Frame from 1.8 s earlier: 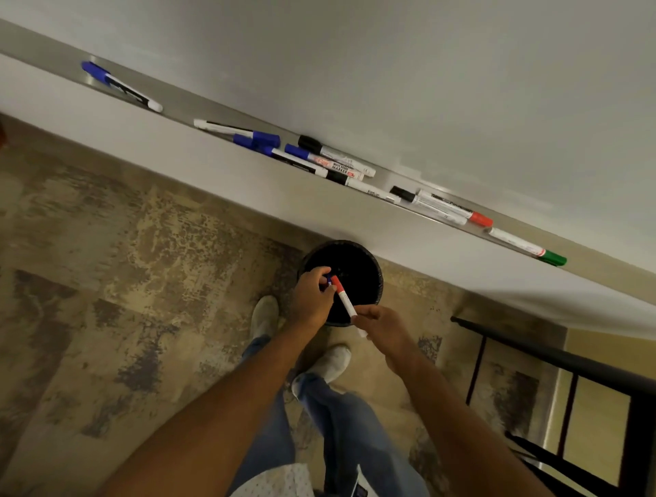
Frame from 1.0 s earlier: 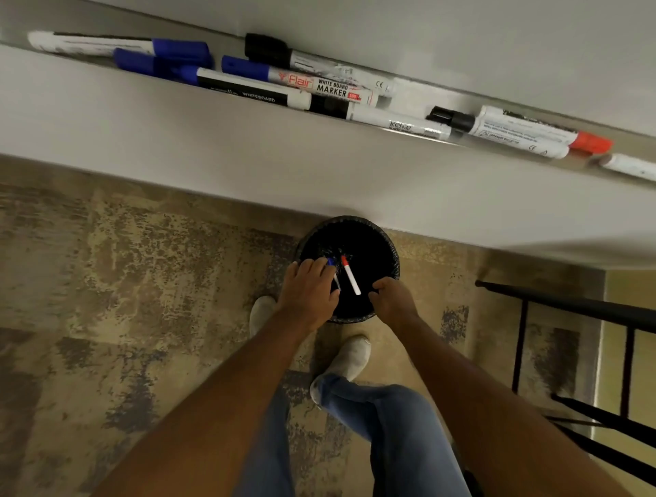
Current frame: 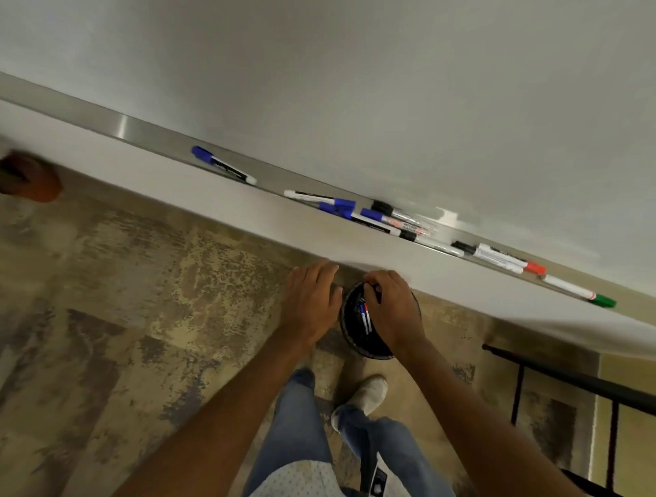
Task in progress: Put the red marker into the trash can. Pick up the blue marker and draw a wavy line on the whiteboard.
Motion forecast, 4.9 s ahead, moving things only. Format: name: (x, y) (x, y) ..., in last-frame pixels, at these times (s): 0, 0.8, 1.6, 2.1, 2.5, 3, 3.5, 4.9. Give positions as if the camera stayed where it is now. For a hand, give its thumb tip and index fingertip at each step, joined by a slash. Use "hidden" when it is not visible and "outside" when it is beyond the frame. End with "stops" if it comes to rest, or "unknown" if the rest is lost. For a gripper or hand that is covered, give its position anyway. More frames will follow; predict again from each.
blue marker: (320, 200) (305, 196) (334, 155) (440, 211) (521, 251) hidden hidden hidden
blue marker cap: (345, 204) hidden hidden (387, 182) (491, 211) hidden hidden hidden
left hand: (336, 289)/(331, 269) (296, 199)/(295, 187) (290, 167)/(294, 159) (405, 178)/(406, 178) (532, 230)/(531, 236) (628, 239)/(639, 293) outside unknown
right hand: (369, 285)/(366, 279) (317, 203)/(314, 197) (330, 166)/(332, 154) (445, 226)/(462, 218) (538, 259)/(527, 253) (629, 297)/(574, 288) outside/(611, 277) unknown

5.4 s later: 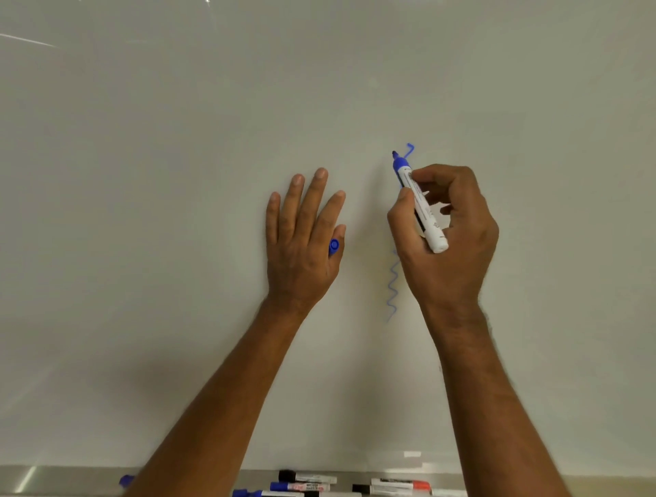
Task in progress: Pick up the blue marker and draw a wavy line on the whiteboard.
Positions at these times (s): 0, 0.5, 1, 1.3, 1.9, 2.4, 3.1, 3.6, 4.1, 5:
blue marker: (420, 204) (407, 225) (395, 295) (399, 325) (417, 382) (392, 471) outside outside outside (152, 477)
blue marker cap: (334, 246) (334, 250) (334, 257) (333, 279) (334, 336) (318, 425) (288, 470) (216, 485) outside (137, 473)
left hand: (337, 220)/(331, 190) (337, 226)/(329, 193) (336, 235)/(329, 202) (337, 259)/(329, 226) (346, 327)/(338, 320) (309, 404)/(332, 426) (267, 453)/(296, 465) (200, 474)/(217, 471) (162, 493)/(168, 481) (146, 494)/(124, 474)
right hand: (409, 194)/(418, 182) (397, 217)/(403, 205) (387, 286)/(392, 274) (391, 319)/(395, 306) (405, 381)/(408, 374) (388, 471)/(379, 456) outside/(318, 493) outside outside (169, 487)/(168, 478)

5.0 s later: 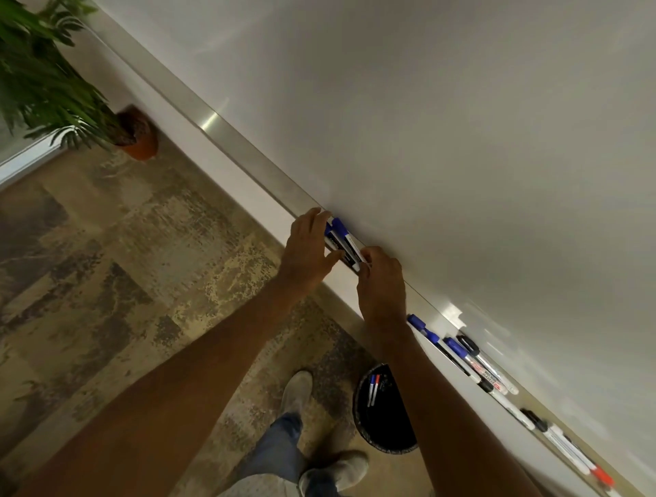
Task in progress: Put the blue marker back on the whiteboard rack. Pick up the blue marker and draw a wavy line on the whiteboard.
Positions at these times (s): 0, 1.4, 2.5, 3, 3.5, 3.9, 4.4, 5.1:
blue marker: (451, 358) (451, 358) (450, 353) (503, 381) outside hidden hidden hidden
blue marker cap: (416, 322) hidden (418, 325) (462, 342) outside hidden hidden hidden
left hand: (340, 253)/(326, 216) (392, 313)/(392, 285) (417, 330)/(421, 321) (469, 348)/(469, 338) outside unknown
right hand: (364, 266)/(363, 255) (408, 320)/(405, 305) (456, 369)/(462, 354) (505, 393)/(505, 377) outside unknown

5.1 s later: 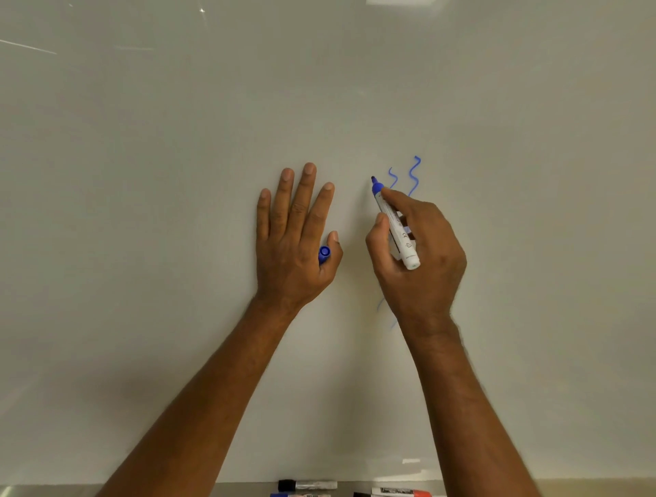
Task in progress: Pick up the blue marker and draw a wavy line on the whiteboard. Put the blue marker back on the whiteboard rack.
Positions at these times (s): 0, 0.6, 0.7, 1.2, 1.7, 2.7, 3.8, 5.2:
blue marker: (396, 225) (382, 274) (386, 286) (383, 323) (403, 364) (378, 490) outside outside
blue marker cap: (324, 253) (325, 262) (323, 271) (325, 299) (322, 318) (309, 451) (282, 488) outside
left hand: (330, 229)/(318, 184) (328, 238)/(318, 195) (329, 245)/(317, 203) (331, 274)/(321, 236) (339, 295)/(321, 256) (304, 424)/(319, 446) (266, 473)/(274, 474) outside
right hand: (390, 214)/(395, 193) (379, 266)/(381, 246) (379, 277)/(380, 258) (379, 314)/(379, 295) (389, 357)/(397, 339) (369, 488)/(363, 472) outside outside

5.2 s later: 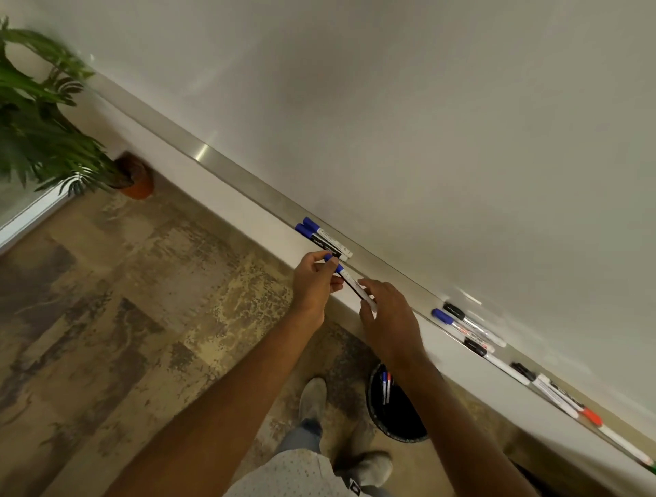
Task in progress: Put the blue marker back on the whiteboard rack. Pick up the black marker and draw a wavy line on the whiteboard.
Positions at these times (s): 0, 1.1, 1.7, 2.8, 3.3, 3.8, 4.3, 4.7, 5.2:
blue marker: (355, 285) (330, 241) (336, 245) stops
black marker: (496, 362) (496, 362) (496, 362) (496, 362) (493, 361) (520, 383) outside outside outside
blue marker cap: (333, 262) (309, 223) stops
black marker cap: (476, 347) (476, 347) (476, 347) hidden (482, 352) (504, 371) outside outside hidden
left hand: (333, 260)/(329, 255) (324, 254)/(318, 233) (333, 258)/(330, 236) (481, 367)/(488, 350) (468, 357)/(480, 349) (515, 376)/(516, 368) outside outside outside
right hand: (364, 299)/(361, 279) (345, 262)/(344, 243) (364, 281)/(361, 261) (505, 390)/(513, 370) (507, 389)/(507, 368) (534, 402)/(534, 387) outside outside outside

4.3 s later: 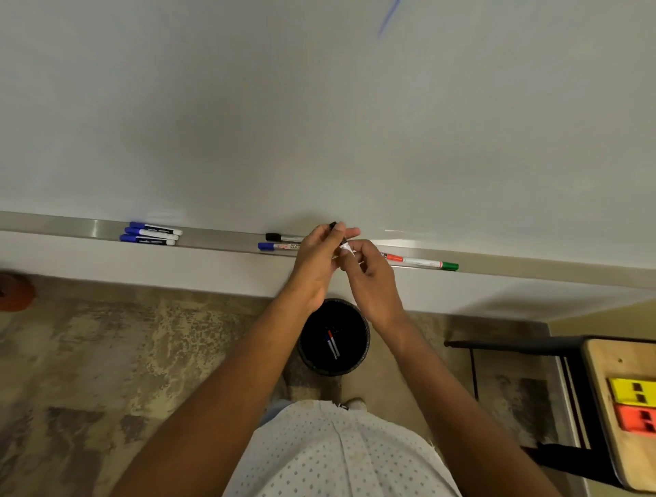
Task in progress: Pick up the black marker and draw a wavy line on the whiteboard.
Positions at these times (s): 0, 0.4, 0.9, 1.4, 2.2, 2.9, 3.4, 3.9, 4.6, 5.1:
black marker: (345, 246) (361, 247) (353, 237) (307, 228) (298, 207) (289, 188) outside outside outside outside
black marker cap: (333, 226) (357, 230) hidden hidden hidden hidden outside outside outside outside
left hand: (341, 227)/(350, 234) (345, 204)/(366, 229) (331, 188)/(356, 219) (275, 156)/(305, 194) (271, 146)/(291, 186) (251, 96)/(276, 133) outside outside outside outside
right hand: (346, 250)/(338, 249) (363, 255)/(351, 237) (351, 254)/(347, 221) (293, 229)/(300, 194) (282, 184)/(265, 165) (294, 179)/(287, 178) outside unknown

